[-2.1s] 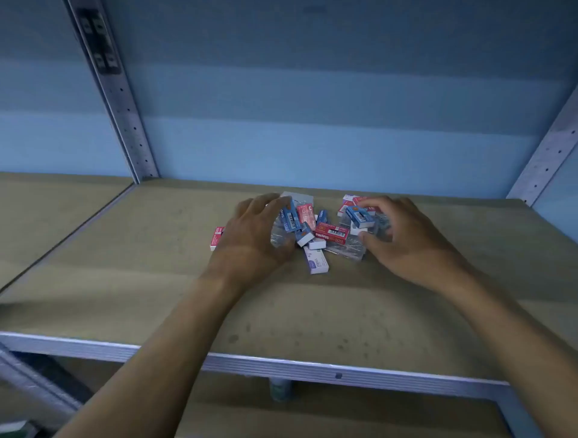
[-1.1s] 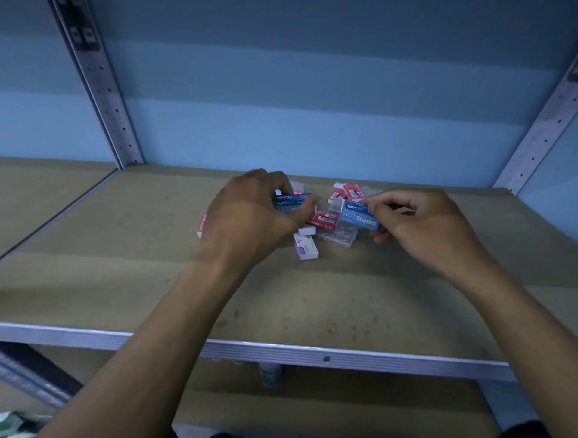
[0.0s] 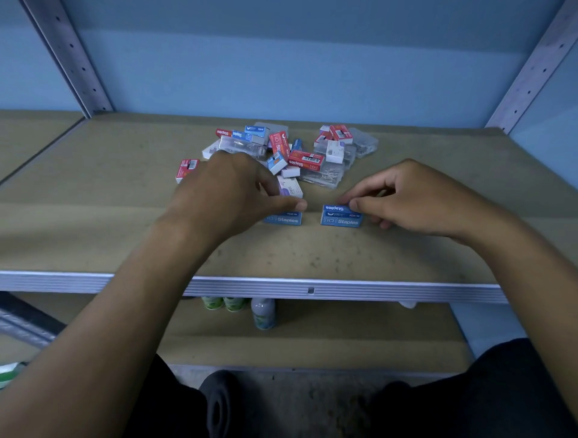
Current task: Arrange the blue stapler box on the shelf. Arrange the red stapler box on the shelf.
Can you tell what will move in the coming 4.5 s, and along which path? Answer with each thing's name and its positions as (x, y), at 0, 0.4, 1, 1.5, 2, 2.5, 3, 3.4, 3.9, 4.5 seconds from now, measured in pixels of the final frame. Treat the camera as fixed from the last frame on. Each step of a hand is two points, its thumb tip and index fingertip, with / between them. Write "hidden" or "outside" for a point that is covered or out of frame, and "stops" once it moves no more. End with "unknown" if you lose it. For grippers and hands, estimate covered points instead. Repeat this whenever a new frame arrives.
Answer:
blue staples box: (284, 217) (285, 215) (289, 214) (339, 204) (437, 218) (509, 239) (512, 252) (512, 254) (498, 251) (498, 251)
blue staples box: (341, 216) (341, 216) (341, 216) (375, 216) (483, 222) (539, 243) (537, 255) stops
left hand: (307, 200)/(279, 197) (285, 213)/(292, 198) (290, 214)/(298, 203) (338, 202)/(344, 191) (439, 216)/(443, 207) (514, 236)/(516, 225) (515, 251)/(517, 239) (520, 253)/(516, 240) (440, 207)/(433, 207) (327, 195)/(325, 195)
right hand: (349, 199)/(337, 203) (345, 197)/(335, 197) (343, 211)/(330, 200) (383, 207)/(368, 200) (499, 214)/(488, 207) (558, 235)/(549, 229) (556, 248)/(543, 240) (557, 245)/(547, 235) (506, 205)/(494, 203) (373, 192)/(359, 195)

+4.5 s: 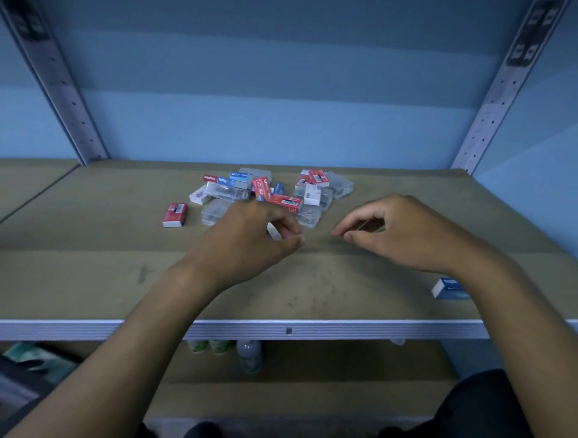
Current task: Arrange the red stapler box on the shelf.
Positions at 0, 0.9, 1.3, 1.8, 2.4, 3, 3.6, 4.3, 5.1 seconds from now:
red staples box: (175, 214) hidden hidden (189, 215) (223, 236) (212, 242) (220, 244) (307, 274) (352, 285)
red staples box: (286, 202) (284, 204) (286, 205) (287, 202) (285, 230) (285, 247) (287, 248) (358, 269) (402, 282)
left hand: (302, 237)/(301, 237) (207, 212)/(206, 203) (191, 214)/(196, 209) (194, 220)/(205, 203) (221, 243)/(232, 226) (213, 235)/(222, 216) (218, 240)/(222, 224) (307, 273)/(315, 248) (355, 286)/(364, 256)
right hand: (345, 234)/(333, 237) (274, 213)/(263, 195) (272, 213)/(264, 198) (284, 207)/(273, 191) (290, 222)/(271, 214) (290, 240)/(274, 235) (288, 240)/(281, 240) (359, 257)/(352, 257) (404, 272)/(393, 269)

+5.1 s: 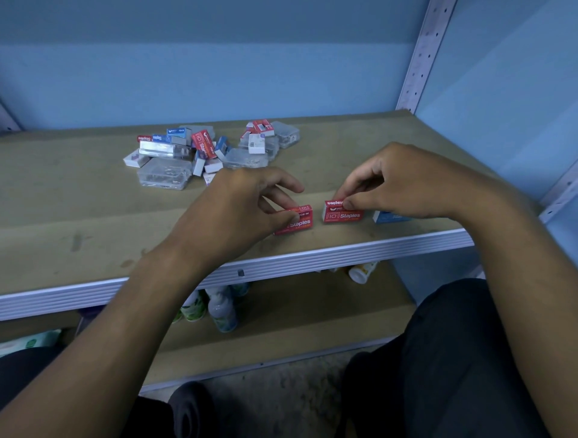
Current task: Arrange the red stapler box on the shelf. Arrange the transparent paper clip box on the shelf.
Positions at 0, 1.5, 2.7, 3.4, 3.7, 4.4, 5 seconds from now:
red staples box: (295, 219) (263, 223) stops
red staples box: (342, 211) (323, 216) stops
transparent paper clip box: (165, 173) (165, 173) (169, 160) (176, 200) (180, 203) (171, 197) (61, 217)
transparent paper clip box: (246, 160) (246, 160) (251, 155) (257, 182) (257, 186) (253, 187) (185, 201)
left hand: (296, 219)/(302, 189) (201, 187)/(192, 155) (182, 159)/(171, 159) (194, 164)/(163, 169) (207, 170)/(180, 182) (172, 194)/(191, 174) (62, 213)/(86, 185)
right hand: (343, 201)/(333, 200) (260, 179)/(244, 151) (243, 155)/(242, 151) (262, 163)/(247, 163) (260, 168)/(247, 168) (253, 176)/(244, 165) (190, 189)/(176, 179)

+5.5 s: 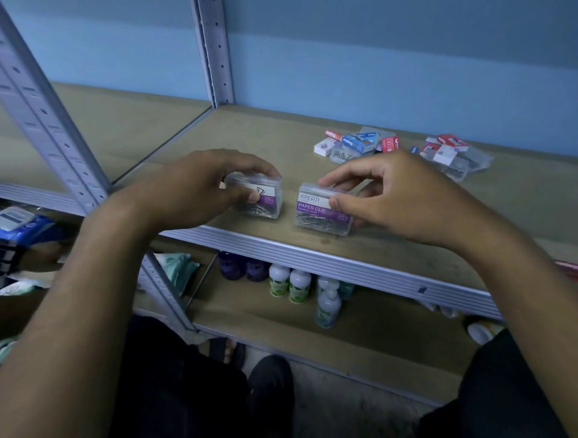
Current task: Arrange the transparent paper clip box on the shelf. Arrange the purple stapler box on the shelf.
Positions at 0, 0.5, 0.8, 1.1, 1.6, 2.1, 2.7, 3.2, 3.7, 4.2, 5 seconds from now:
purple and white staples box: (406, 191) (406, 191) (406, 191) (406, 191) (406, 191) (406, 191) (409, 188) (421, 189) (428, 177) (421, 195) (408, 211)
purple and white staples box: (444, 155) (444, 155) (444, 155) (444, 155) (444, 155) (444, 155) (444, 158) (462, 165) (464, 179) (466, 211) (463, 212)
left hand: (256, 194)/(278, 176) (254, 198)/(276, 181) (260, 198)/(283, 180) (285, 175)/(298, 151) (402, 182)/(401, 160) (434, 200)/(426, 178) (416, 198)/(413, 176) (427, 198)/(422, 170) (441, 189)/(427, 159) (431, 205)/(413, 179) (423, 196)/(401, 179)
right hand: (331, 200)/(319, 185) (322, 205)/(312, 191) (329, 207)/(315, 192) (353, 186)/(343, 180) (472, 185)/(453, 184) (459, 175)/(453, 151) (440, 170)/(433, 148) (465, 170)/(466, 161) (477, 169)/(474, 155) (477, 208)/(464, 182) (473, 212)/(458, 201)

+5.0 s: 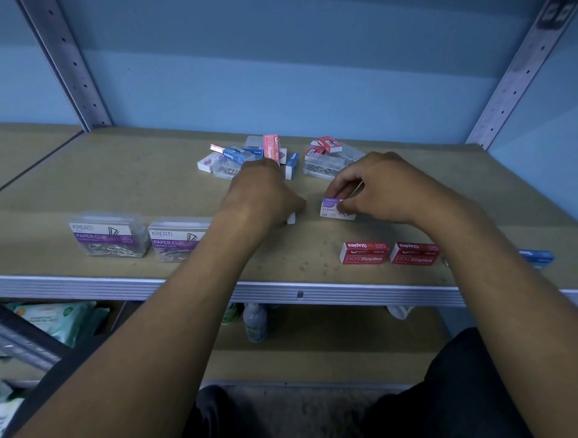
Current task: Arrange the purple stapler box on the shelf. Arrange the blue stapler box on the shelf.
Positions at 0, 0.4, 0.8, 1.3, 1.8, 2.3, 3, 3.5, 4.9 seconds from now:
purple and white staples box: (290, 217) (292, 213) (268, 224) (262, 246) stops
purple and white staples box: (337, 210) (333, 211) (321, 223) (314, 246) stops
blue staples box: (260, 178) (260, 178) (260, 178) (260, 178) (260, 178) (260, 178) (260, 178) (262, 181) (268, 203)
blue staples box: (292, 164) (292, 164) (292, 164) (292, 164) (292, 164) (292, 164) (292, 164) (290, 170) (301, 200)
left hand: (298, 201)/(278, 187) (285, 216)/(295, 205) (271, 229)/(269, 217) (266, 251)/(267, 237) (262, 254)/(268, 240) (264, 210)/(260, 194) (270, 191)/(267, 153) (268, 194)/(269, 160) (272, 212)/(262, 197)
right hand: (342, 209)/(328, 200) (336, 211)/(323, 200) (323, 222)/(309, 212) (313, 244)/(298, 236) (311, 249)/(295, 240) (319, 203)/(311, 199) (284, 181)/(283, 150) (285, 181)/(277, 171) (310, 206)/(302, 197)

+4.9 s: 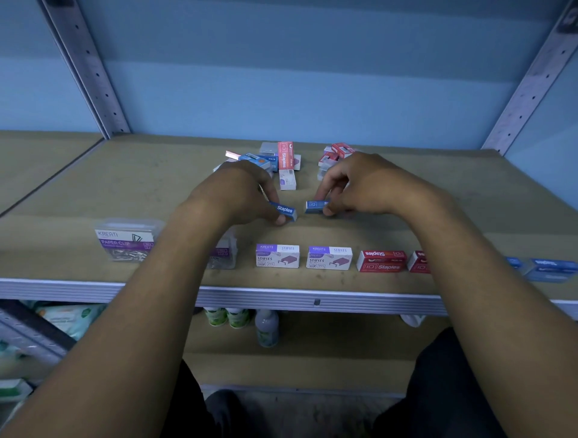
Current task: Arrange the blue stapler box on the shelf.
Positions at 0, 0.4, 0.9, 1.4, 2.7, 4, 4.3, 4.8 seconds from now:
blue staples box: (284, 210) (283, 220) (282, 218) (288, 206) (250, 218) (451, 213) (475, 225) (480, 242)
blue staples box: (317, 207) (317, 215) (323, 214) (326, 200) (319, 218) (499, 225) (529, 236) (533, 248)
left hand: (288, 219)/(277, 204) (284, 224)/(283, 205) (287, 231)/(290, 206) (288, 201)/(305, 182) (251, 214)/(258, 205) (455, 212)/(458, 198) (480, 228)/(484, 205) (485, 243)/(490, 216)
right hand: (325, 213)/(317, 204) (333, 217)/(323, 209) (328, 227)/(317, 206) (327, 203)/(306, 185) (314, 211)/(302, 207) (496, 222)/(484, 210) (527, 234)/(512, 220) (530, 244)/(518, 231)

